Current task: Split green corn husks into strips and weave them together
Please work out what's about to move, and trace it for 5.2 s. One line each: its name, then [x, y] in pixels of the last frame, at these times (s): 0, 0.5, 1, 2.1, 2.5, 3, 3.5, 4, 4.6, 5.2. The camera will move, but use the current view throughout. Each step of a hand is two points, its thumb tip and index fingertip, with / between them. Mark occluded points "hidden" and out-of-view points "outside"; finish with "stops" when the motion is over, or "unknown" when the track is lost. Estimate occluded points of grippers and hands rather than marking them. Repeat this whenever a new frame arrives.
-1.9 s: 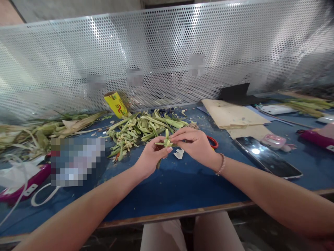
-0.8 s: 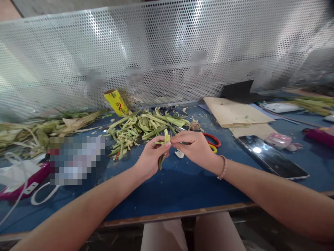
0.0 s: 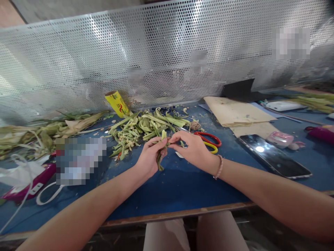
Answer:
woven green corn husk piece: [163, 145] [166, 150] [167, 150] [169, 149] [167, 151] [170, 156] [141, 131] [135, 135] [144, 134] [162, 140]
left hand: [169, 140]/[167, 144] [176, 151]/[174, 154] [178, 151]/[172, 152] [174, 150]/[170, 150] [170, 155]/[173, 155] [175, 160]/[178, 156] [152, 131]/[151, 132] [141, 125]/[138, 126] [153, 131]/[152, 133] [165, 142]/[164, 142]
right hand: [171, 145]/[171, 145] [173, 145]/[169, 146] [175, 148]/[172, 150] [180, 149]/[175, 151] [176, 154]/[180, 161] [179, 155]/[183, 164] [187, 126]/[184, 130] [181, 138]/[179, 136] [180, 130]/[176, 133] [171, 150]/[169, 152]

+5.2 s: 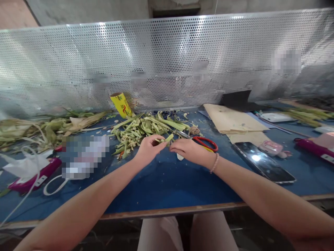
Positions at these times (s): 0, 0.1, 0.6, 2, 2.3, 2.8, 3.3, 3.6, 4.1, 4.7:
woven green corn husk piece: [164, 142] [165, 142] [168, 149] [165, 139] [165, 139] [167, 141] [169, 143] stops
left hand: [167, 143]/[166, 143] [168, 144]/[167, 145] [172, 153]/[173, 153] [169, 140]/[165, 140] [168, 140]/[165, 141] [169, 142]/[167, 144] [171, 147]/[170, 146] [172, 147]/[171, 146] [173, 146]/[172, 146] [175, 148]/[173, 148]
right hand: [172, 151]/[170, 153] [172, 153]/[169, 155] [173, 144]/[171, 148] [175, 139]/[175, 141] [174, 141]/[174, 144] [173, 144]/[171, 147] [174, 145]/[172, 149] [174, 145]/[174, 148] [175, 143]/[176, 146] [179, 143]/[178, 148]

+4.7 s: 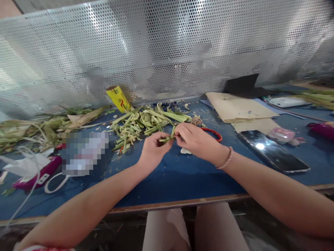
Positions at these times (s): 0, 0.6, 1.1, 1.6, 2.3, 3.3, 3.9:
right hand: [178, 136]/[177, 141] [176, 133]/[170, 132] [175, 134]/[173, 130] [174, 135]/[174, 133] [178, 133]/[178, 135] [172, 134]/[171, 134] [178, 129]/[174, 130]

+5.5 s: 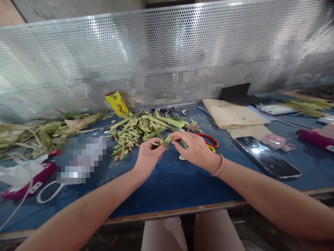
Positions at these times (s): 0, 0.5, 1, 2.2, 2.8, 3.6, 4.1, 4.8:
right hand: [175, 141]/[169, 138] [179, 144]/[166, 140] [175, 146]/[164, 142] [171, 137]/[171, 140] stops

